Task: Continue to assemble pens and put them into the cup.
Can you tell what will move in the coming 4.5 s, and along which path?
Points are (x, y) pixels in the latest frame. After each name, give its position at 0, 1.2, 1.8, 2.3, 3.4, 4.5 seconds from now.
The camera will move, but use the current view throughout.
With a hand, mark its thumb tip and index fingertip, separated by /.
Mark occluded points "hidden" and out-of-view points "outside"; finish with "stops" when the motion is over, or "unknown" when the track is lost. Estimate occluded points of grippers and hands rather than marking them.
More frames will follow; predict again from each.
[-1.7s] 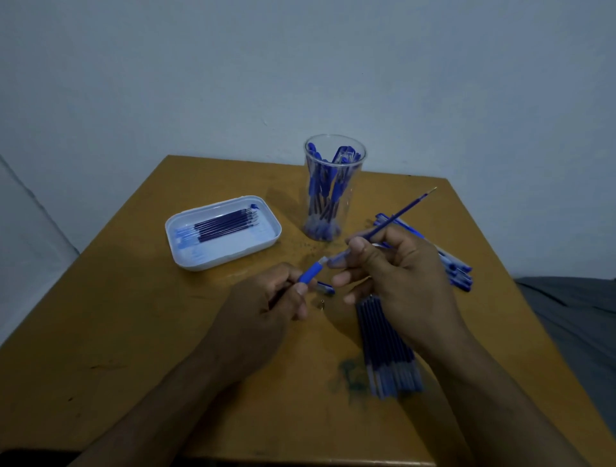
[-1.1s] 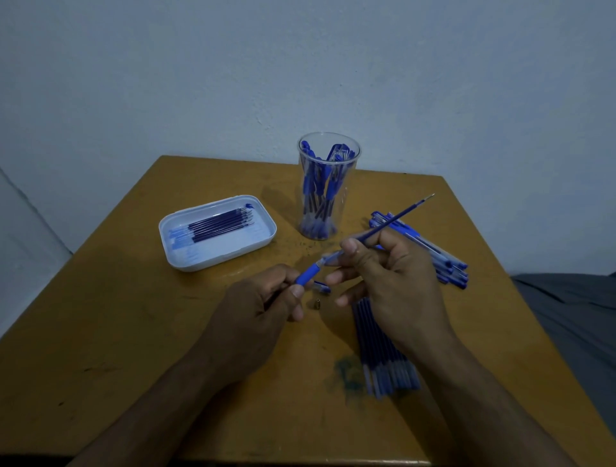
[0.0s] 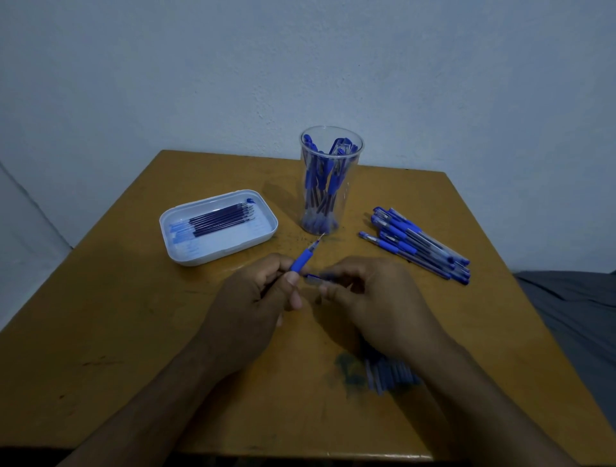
clear pen with blue grip: (293, 271) (306, 288) (307, 288) (307, 288) (274, 257) (308, 273)
small metal pen tip: hidden (340, 269) (337, 273) (339, 275) (300, 226) hidden
clear and blue pen cap: (316, 279) (316, 279) (316, 279) (316, 279) (315, 269) (344, 246)
left hand: (293, 272)/(308, 274) (309, 293)/(321, 276) (308, 293)/(323, 276) (311, 296)/(325, 276) (270, 263)/(280, 246) (299, 286)/(311, 254)
right hand: (321, 281)/(316, 270) (347, 262)/(347, 273) (345, 254)/(342, 267) (339, 266)/(339, 273) (318, 272)/(319, 267) (347, 244)/(354, 247)

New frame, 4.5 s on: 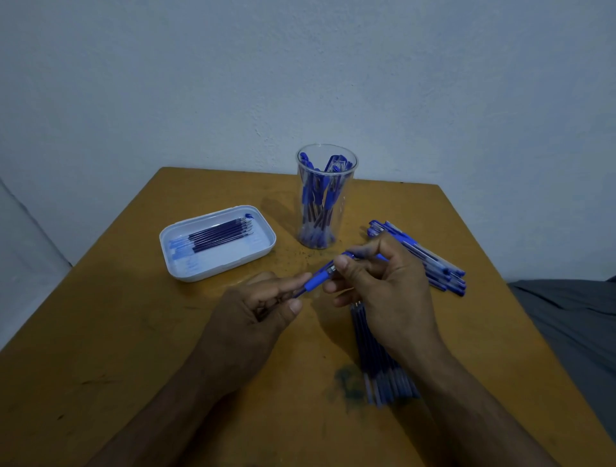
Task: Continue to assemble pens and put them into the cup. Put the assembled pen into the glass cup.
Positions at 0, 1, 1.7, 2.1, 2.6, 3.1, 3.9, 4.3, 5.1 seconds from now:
clear pen with blue grip: (306, 288) (334, 265) (369, 90) (331, 157) hidden hidden hidden hidden hidden
clear and blue pen cap: (341, 260) (363, 242) (401, 27) (339, 109) hidden hidden hidden hidden hidden
clear pen with blue grip: (399, 266) (399, 266) (399, 266) (399, 266) (399, 266) (384, 281) (359, 307) (306, 290) (305, 297)
clear and blue pen cap: (364, 250) (364, 250) (364, 250) (364, 250) (364, 250) (355, 250) (335, 251) (331, 269) (332, 278)
left hand: (298, 301)/(309, 269) (301, 297)/(303, 250) (316, 288)/(316, 262) (316, 289)/(313, 261) (314, 288)/(312, 260) (316, 287)/(314, 259) (304, 281)/(313, 290) (307, 285)/(310, 295) (311, 293)/(316, 307)
right hand: (344, 259)/(351, 262) (363, 242)/(378, 230) (395, 43)/(411, 8) (339, 117)/(342, 102) (368, 144)/(364, 146) (372, 251)/(362, 239) (339, 249)/(331, 255) (324, 273)/(318, 266) (323, 282)/(319, 282)

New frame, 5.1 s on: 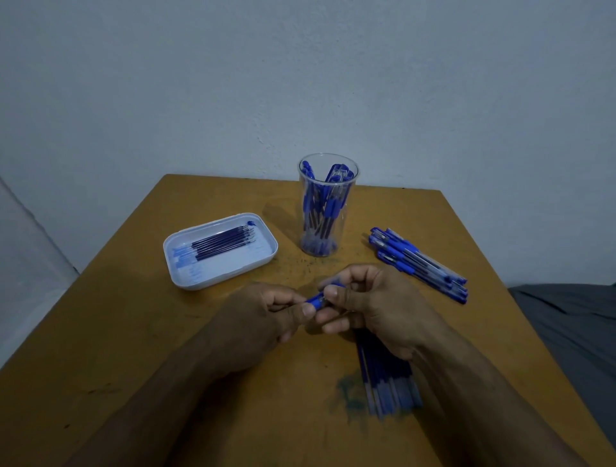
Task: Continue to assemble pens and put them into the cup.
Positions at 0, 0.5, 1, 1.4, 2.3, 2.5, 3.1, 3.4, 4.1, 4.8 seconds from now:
clear pen with blue grip: (306, 306) (306, 309) (275, 275) (282, 285) (299, 301) (302, 305) (302, 307) (303, 307) (277, 279) (292, 296)
clear and blue pen cap: (333, 288) (333, 292) (337, 278) (315, 301) (316, 306) stops
small metal pen tip: hidden hidden (291, 256) (301, 266) (324, 286) (324, 290) (330, 289) (329, 289) (320, 319) (320, 323)
blue ink refill: hidden hidden hidden hidden hidden hidden hidden hidden (298, 251) (323, 270)
left hand: (312, 303)/(317, 317) (313, 303)/(317, 323) (276, 267)/(289, 285) (282, 281)/(289, 277) (302, 301)/(308, 304) (304, 303)/(310, 305) (305, 305)/(311, 306) (304, 305)/(311, 306) (277, 278)/(284, 277) (293, 304)/(302, 280)
right hand: (324, 292)/(321, 291) (325, 295)/(321, 294) (334, 275)/(329, 266) (319, 300)/(313, 298) (315, 292)/(318, 273) (324, 277)/(327, 296) (321, 289)/(320, 281) (324, 291)/(320, 280) (314, 318)/(312, 310) (331, 268)/(322, 276)

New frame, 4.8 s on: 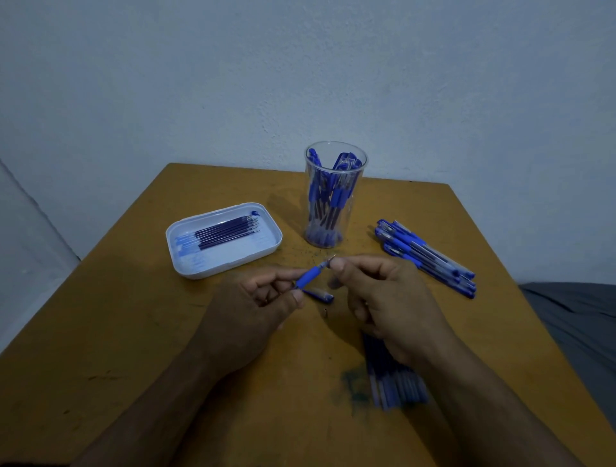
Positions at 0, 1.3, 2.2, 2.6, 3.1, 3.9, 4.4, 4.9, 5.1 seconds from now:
clear pen with blue grip: (296, 286) (296, 285) (296, 288) (290, 280) (151, 226) (119, 223) (220, 238) (286, 280) (292, 285)
blue ink refill: (329, 260) (428, 338) (423, 352) (423, 355) hidden hidden hidden (422, 373) (422, 373)
blue ink refill: hidden hidden hidden hidden hidden (207, 240) (277, 245) (378, 222) (376, 226)
left hand: (297, 294)/(307, 270) (298, 290)/(308, 268) (298, 291)/(308, 270) (292, 285)/(301, 265) (157, 226)/(159, 214) (123, 222)/(121, 212) (223, 240)/(226, 223) (291, 280)/(302, 272) (295, 285)/(309, 273)
right hand: (338, 258)/(328, 266) (413, 301)/(409, 301) (412, 311)/(405, 312) (406, 305)/(406, 302) (234, 249)/(232, 241) (209, 238)/(206, 232) (264, 247)/(258, 237) (364, 226)/(352, 242) (365, 226)/(352, 240)

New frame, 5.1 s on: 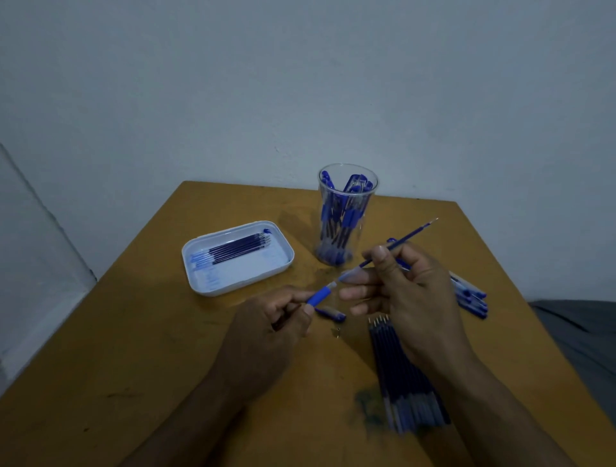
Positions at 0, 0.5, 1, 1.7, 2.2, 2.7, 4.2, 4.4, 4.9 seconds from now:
clear pen with blue grip: (307, 305) (309, 305) (313, 308) (312, 308) (315, 311) (318, 317) (299, 294) (301, 297) (312, 306)
clear and blue pen cap: (331, 313) (331, 313) (331, 313) (331, 313) (331, 313) (331, 313) (331, 313) (327, 313) (368, 276)
small metal pen tip: (336, 332) (336, 332) (336, 332) (350, 310) (361, 293) (355, 298) (325, 267) (328, 269) (345, 283)
blue ink refill: (389, 248) (389, 250) (374, 265) (347, 284) (349, 288) hidden hidden hidden hidden
left hand: (310, 305)/(324, 294) (309, 307)/(325, 292) (313, 310)/(328, 293) (315, 311)/(328, 295) (315, 313)/(330, 297) (319, 318)/(335, 303) (302, 298)/(308, 279) (305, 300)/(311, 280) (315, 312)/(323, 288)
right hand: (379, 248)/(366, 261) (379, 252)/(366, 262) (364, 267)/(352, 272) (338, 312)/(337, 309) (365, 289)/(361, 287) (357, 299)/(353, 296) (334, 304)/(335, 301) (330, 313)/(332, 302) (370, 271)/(378, 253)

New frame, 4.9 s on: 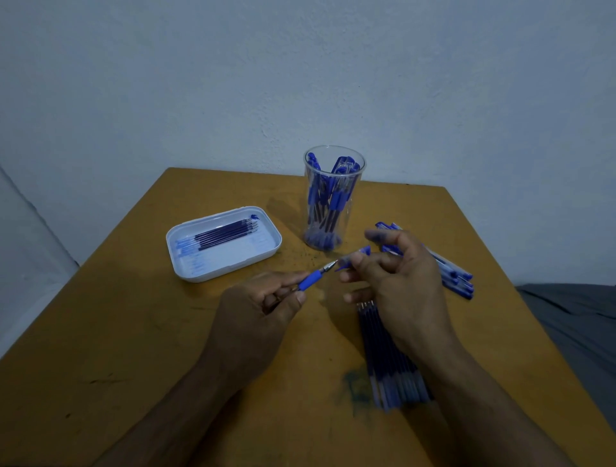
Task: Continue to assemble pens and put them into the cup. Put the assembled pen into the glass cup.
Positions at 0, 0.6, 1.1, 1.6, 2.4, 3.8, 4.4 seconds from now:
clear pen with blue grip: (298, 288) (311, 289) (312, 290) (311, 290) (372, 164) hidden hidden
clear and blue pen cap: (354, 257) (355, 265) (349, 268) (349, 274) (464, 65) hidden hidden
left hand: (301, 294)/(309, 270) (313, 297)/(319, 266) (306, 298)/(319, 264) (299, 296)/(320, 266) (318, 289)/(317, 256) stops
right hand: (356, 252)/(364, 234) (358, 261)/(361, 251) (350, 267)/(353, 257) (347, 271)/(351, 259) (404, 128)/(418, 91) (404, 230)/(400, 225) (402, 247)/(402, 241)

